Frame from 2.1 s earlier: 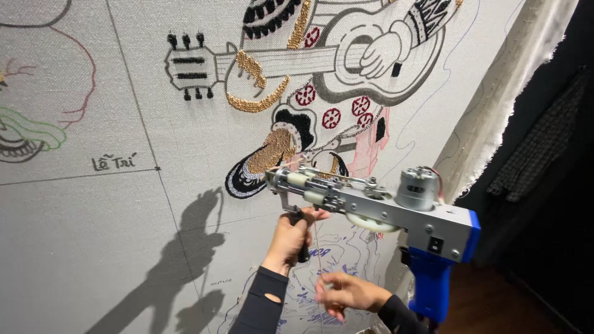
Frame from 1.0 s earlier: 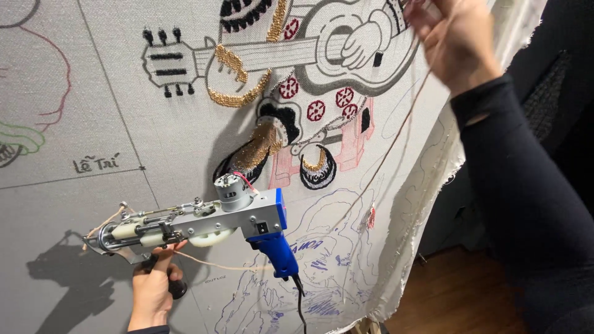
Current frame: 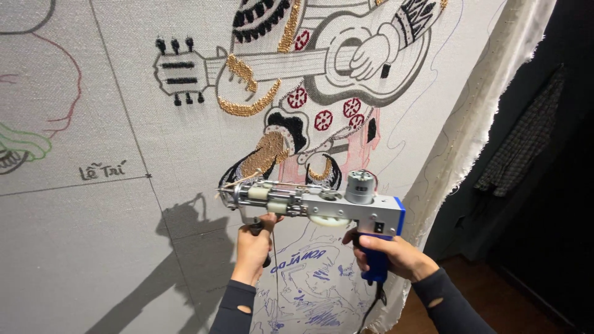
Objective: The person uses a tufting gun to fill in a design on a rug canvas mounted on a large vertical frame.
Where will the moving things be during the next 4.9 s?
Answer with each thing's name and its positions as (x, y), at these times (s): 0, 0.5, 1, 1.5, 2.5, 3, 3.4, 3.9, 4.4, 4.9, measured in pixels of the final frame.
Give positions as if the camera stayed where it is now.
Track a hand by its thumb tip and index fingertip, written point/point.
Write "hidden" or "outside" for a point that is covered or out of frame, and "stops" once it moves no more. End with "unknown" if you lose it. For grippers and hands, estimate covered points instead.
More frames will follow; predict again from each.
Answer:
blue and silver tufting gun: (336, 206) (386, 206) (392, 197) (388, 196) (387, 196) (393, 199) (388, 197) (386, 196) (382, 195) (367, 195)
tan yarn strand: (243, 180) (306, 247) (314, 242) (313, 241) (314, 241) (318, 243) (316, 242) (315, 241) (314, 241) (306, 238)
left hand: (272, 217)/(279, 218) (317, 202)/(319, 207) (337, 192)/(330, 189) (336, 192)/(328, 190) (332, 189)/(327, 190) (333, 191)/(330, 194) (330, 190)/(327, 192) (329, 190)/(327, 192) (327, 188)/(324, 192) (313, 183)/(313, 186)
right hand: (362, 240)/(348, 244) (398, 237)/(387, 245) (406, 226)/(392, 237) (401, 222)/(388, 236) (398, 223)/(385, 236) (403, 224)/(390, 239) (400, 225)/(386, 239) (397, 221)/(384, 238) (391, 220)/(379, 235) (368, 224)/(360, 233)

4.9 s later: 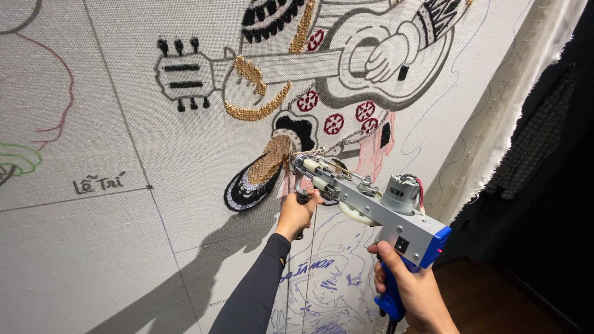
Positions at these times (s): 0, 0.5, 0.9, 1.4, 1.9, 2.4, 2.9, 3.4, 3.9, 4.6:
blue and silver tufting gun: (379, 210) (396, 216) (398, 218) (399, 219) (401, 219) (398, 216) (382, 213) (359, 213) (355, 211) (357, 206)
tan yarn strand: (311, 252) (318, 257) (321, 258) (320, 257) (321, 258) (320, 257) (314, 253) (305, 246) (304, 243) (305, 240)
left hand: (318, 193)/(318, 196) (330, 202)/(327, 204) (332, 204)/(330, 206) (332, 203)/(329, 204) (333, 204)/(331, 206) (332, 203)/(330, 204) (322, 196)/(322, 204) (306, 189)/(303, 193) (303, 186)/(298, 200) (304, 180)/(298, 195)
right hand: (383, 246)/(372, 253) (404, 250)/(391, 260) (407, 253)/(393, 262) (408, 249)/(395, 263) (413, 253)/(397, 262) (408, 245)/(394, 260) (385, 250)/(375, 255) (351, 247)/(346, 247) (342, 246)/(348, 249) (342, 239)/(349, 245)

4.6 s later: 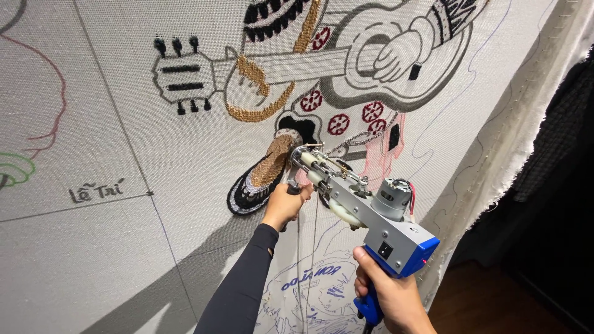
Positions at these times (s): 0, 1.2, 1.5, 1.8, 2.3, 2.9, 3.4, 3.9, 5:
blue and silver tufting gun: (370, 215) (399, 222) (425, 234) (434, 241) (425, 241) (416, 237) (395, 225) (371, 219) (370, 207)
tan yarn strand: (314, 249) (327, 258) (341, 261) (344, 264) (342, 268) (335, 265) (326, 259) (315, 251) (311, 238)
left hand: (313, 186)/(307, 201) (332, 198)/(331, 198) (346, 204)/(344, 206) (352, 210)/(353, 215) (349, 218)/(350, 223) (344, 222)/(344, 227) (335, 207)/(333, 212) (318, 196)/(315, 200) (316, 182)/(314, 189)
right hand: (355, 253)/(362, 258) (390, 265)/(391, 263) (422, 281)/(413, 276) (431, 288)/(420, 282) (425, 287)/(413, 283) (415, 280)/(406, 280) (391, 267)/(383, 267) (358, 258)/(363, 257) (359, 244)/(361, 248)

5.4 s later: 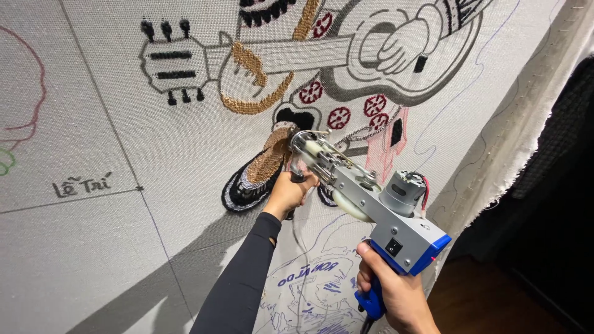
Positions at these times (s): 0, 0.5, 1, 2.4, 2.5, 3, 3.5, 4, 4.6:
blue and silver tufting gun: (376, 208) (425, 234) (457, 251) (442, 251) (442, 252) (438, 254) (425, 244) (421, 239) (419, 237)
tan yarn strand: (299, 241) (336, 262) (354, 273) (351, 270) (351, 270) (351, 270) (345, 275) (334, 274) (333, 272)
left hand: (317, 180)/(315, 181) (344, 203)/(344, 201) (364, 212)/(360, 204) (301, 170)/(299, 167) (301, 173)/(298, 171) (304, 184)/(303, 178) (355, 230)/(342, 216) (348, 221)/(341, 218) (344, 223)/(339, 226)
right hand: (361, 248)/(363, 252) (421, 282)/(412, 275) (456, 302)/(433, 285) (446, 305)/(428, 290) (446, 304)/(428, 291) (441, 304)/(425, 296) (429, 299)/(415, 287) (427, 291)/(412, 283) (424, 289)/(410, 282)

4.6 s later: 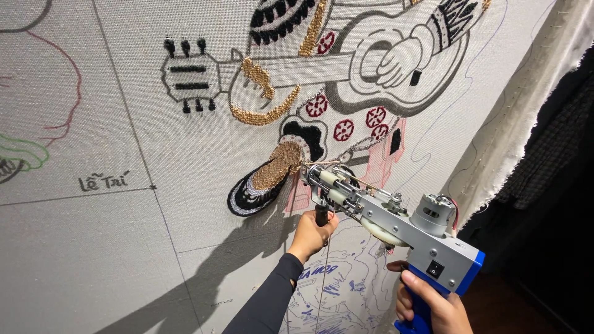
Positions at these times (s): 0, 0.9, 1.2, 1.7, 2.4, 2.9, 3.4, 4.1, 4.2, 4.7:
left hand: (338, 218)/(334, 222) (337, 211)/(334, 215) (336, 209)/(334, 213) (341, 212)/(340, 215) (338, 208)/(336, 212) (335, 204)/(332, 208) (337, 209)/(336, 214) stops

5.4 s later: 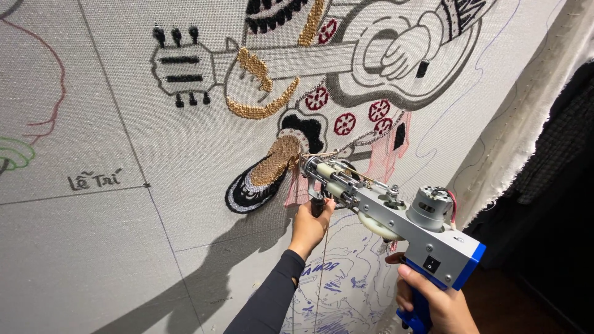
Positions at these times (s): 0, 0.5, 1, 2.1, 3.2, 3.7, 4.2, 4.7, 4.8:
blue and silver tufting gun: (401, 225) (358, 219) (363, 215) (371, 209) (439, 245) (423, 235) (415, 229) (377, 214) (374, 213)
tan yarn strand: (324, 258) (310, 251) (312, 248) (317, 242) (341, 263) (340, 261) (334, 258) (322, 249) (320, 248)
left hand: (334, 202)/(332, 208) (318, 193)/(316, 195) (318, 193)/(312, 193) (319, 185)/(316, 185) (356, 219)/(351, 220) (349, 215)/(347, 212) (346, 211)/(345, 210) (326, 193)/(325, 197) (323, 191)/(324, 193)
right hand: (404, 267)/(400, 263) (357, 262)/(360, 252) (355, 257)/(358, 258) (361, 250)/(365, 248) (443, 295)/(426, 278) (427, 282)/(412, 275) (414, 275)/(403, 269) (371, 259)/(372, 252) (366, 254)/(367, 252)

